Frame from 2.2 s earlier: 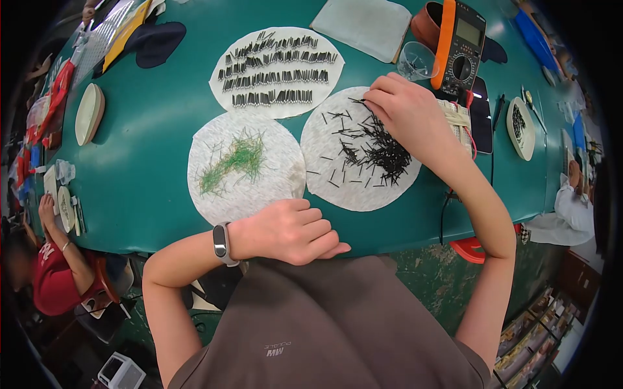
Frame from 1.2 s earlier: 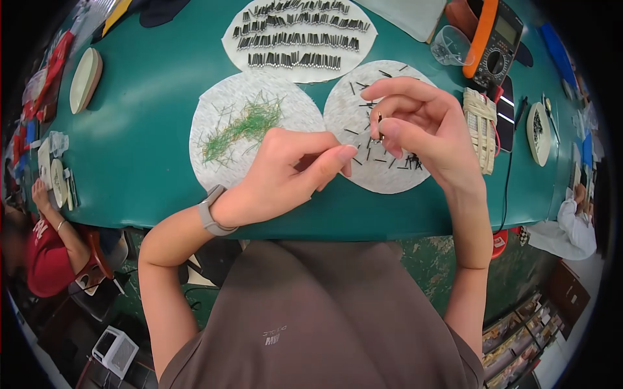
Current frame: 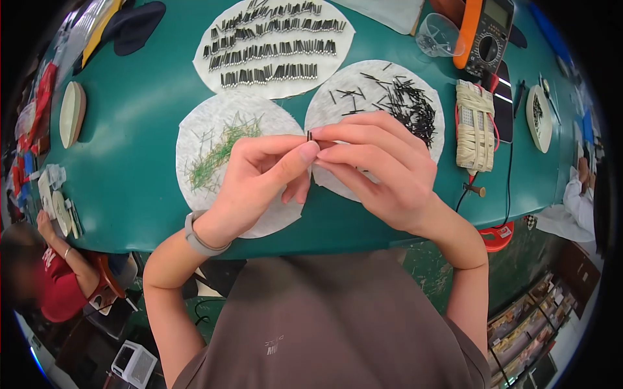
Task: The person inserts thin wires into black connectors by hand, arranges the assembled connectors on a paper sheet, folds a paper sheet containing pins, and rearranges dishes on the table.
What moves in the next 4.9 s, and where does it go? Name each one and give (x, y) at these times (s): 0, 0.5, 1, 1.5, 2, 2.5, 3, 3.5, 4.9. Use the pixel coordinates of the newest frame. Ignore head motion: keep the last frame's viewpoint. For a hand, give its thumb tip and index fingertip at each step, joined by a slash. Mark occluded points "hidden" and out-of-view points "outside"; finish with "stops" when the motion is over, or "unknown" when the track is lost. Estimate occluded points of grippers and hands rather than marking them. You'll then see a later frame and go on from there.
bunch of small black connectors: (310, 136) hidden hidden hidden (309, 146) (302, 136) (299, 135) (297, 133) (292, 130)
left hand: (308, 145)/(324, 159) (313, 156)/(326, 155) (312, 158)/(323, 154) (314, 169)/(326, 158) (302, 156)/(318, 143) (295, 152)/(309, 136) (293, 151)/(309, 138) (291, 149)/(307, 136) (286, 146)/(301, 138)
right hand: (330, 156)/(330, 143) (328, 155)/(319, 132) (327, 160)/(318, 138) (334, 164)/(322, 140) (372, 101)/(361, 86) (371, 81)/(363, 70) (367, 106)/(366, 96) (372, 95)/(369, 86) (352, 93)/(341, 79)

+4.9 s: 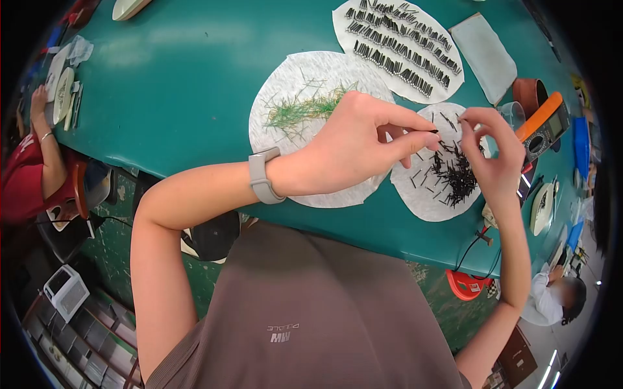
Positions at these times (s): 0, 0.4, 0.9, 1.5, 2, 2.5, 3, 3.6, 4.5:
bunch of small black connectors: (433, 131) (432, 142) (425, 133) (429, 144) (434, 148) (435, 157) hidden hidden hidden
small black connector: (460, 121) (444, 144) (437, 138) hidden hidden hidden hidden hidden hidden
left hand: (422, 140)/(430, 140) (431, 149)/(435, 156) (423, 141)/(428, 144) (423, 152)/(431, 153) (429, 158)/(435, 157) (433, 169)/(436, 171) (449, 145)/(456, 146) (412, 29)/(441, 60) (265, 7)/(290, 4)
right hand: (464, 129)/(464, 116) (448, 151)/(442, 140) (443, 146)/(440, 137) (439, 152)/(437, 143) (426, 166)/(436, 135) (429, 163)/(439, 146) (455, 135)/(466, 119) (433, 45)/(433, 22) (351, 120)/(333, 113)

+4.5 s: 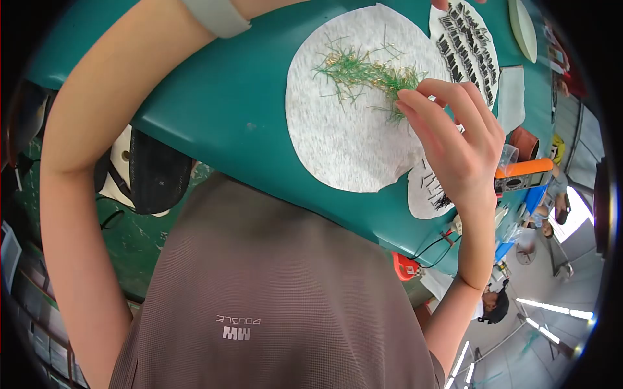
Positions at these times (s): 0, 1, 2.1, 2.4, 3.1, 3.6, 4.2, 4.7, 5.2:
bunch of small black connectors: hidden hidden (460, 129) (459, 128) (460, 126) (459, 125) (456, 123) (459, 117) (460, 115)
pinch of thin green wires: hidden hidden (483, 129) (474, 127) (468, 127) (467, 125) (465, 122) stops

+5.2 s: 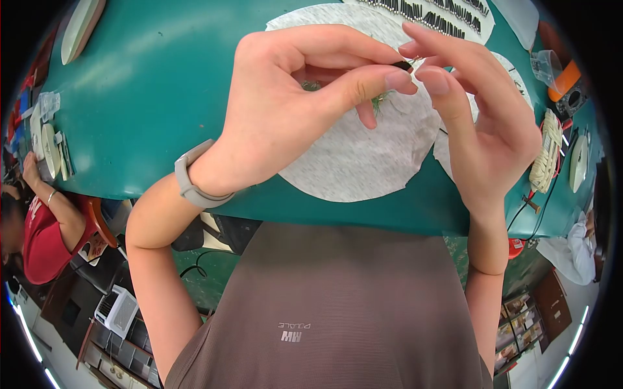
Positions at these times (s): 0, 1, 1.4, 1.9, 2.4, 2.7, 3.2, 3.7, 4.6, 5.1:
bunch of small black connectors: (402, 66) hidden hidden (417, 92) (415, 91) (415, 91) (415, 89) (415, 89) (406, 71) (407, 77)
thin green wire: hidden hidden hidden (440, 71) (443, 78) (445, 78) (443, 78) (434, 81) (420, 66) hidden
left hand: (391, 79)/(396, 63) outside outside (397, 105)/(408, 89) (398, 107)/(407, 89) (397, 107)/(407, 87) (402, 106)/(408, 87) (402, 106)/(409, 88) (397, 87)/(404, 74) (399, 92)/(405, 75)
right hand: (424, 71)/(411, 36) (376, 133)/(346, 111) (383, 114)/(364, 97) (474, 71)/(454, 54) (471, 81)/(454, 65) (474, 78)/(457, 62) (475, 74)/(456, 61) (465, 80)/(448, 64) (432, 83)/(422, 43) (423, 85)/(421, 57)

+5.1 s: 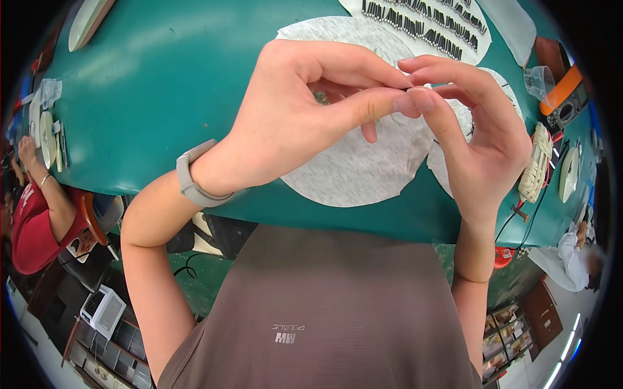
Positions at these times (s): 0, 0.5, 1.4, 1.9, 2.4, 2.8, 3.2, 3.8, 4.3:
bunch of small black connectors: (406, 89) (404, 76) (394, 67) stops
left hand: (398, 103)/(403, 88) (398, 91)/(399, 74) (389, 84)/(386, 68) (388, 90)/(387, 76) (387, 85)/(385, 70) (385, 83)/(383, 68) (386, 82)/(386, 69) (384, 82)/(384, 66) (391, 84)/(388, 72)
right hand: (420, 97)/(419, 72) (418, 98)/(413, 57) (417, 100)/(406, 59) (416, 92)/(408, 64) (420, 96)/(410, 61) (422, 91)/(415, 63) stops

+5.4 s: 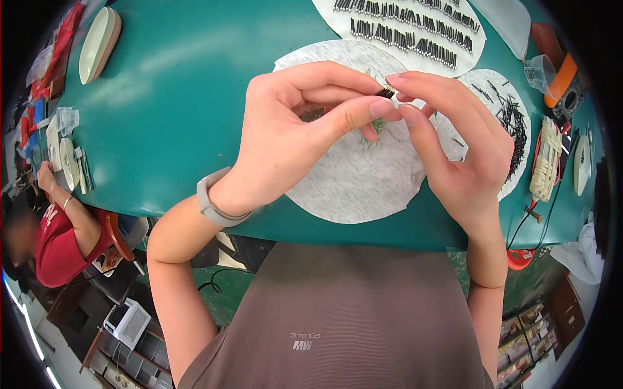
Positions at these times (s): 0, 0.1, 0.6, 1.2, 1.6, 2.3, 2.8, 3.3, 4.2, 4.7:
right hand: (414, 106)/(405, 83) (415, 105)/(406, 82) (412, 107)/(401, 87) (416, 106)/(405, 81) (408, 111)/(397, 86) (412, 107)/(401, 92) (413, 107)/(402, 95) (408, 110)/(399, 94) (411, 112)/(396, 83) (412, 109)/(399, 84)

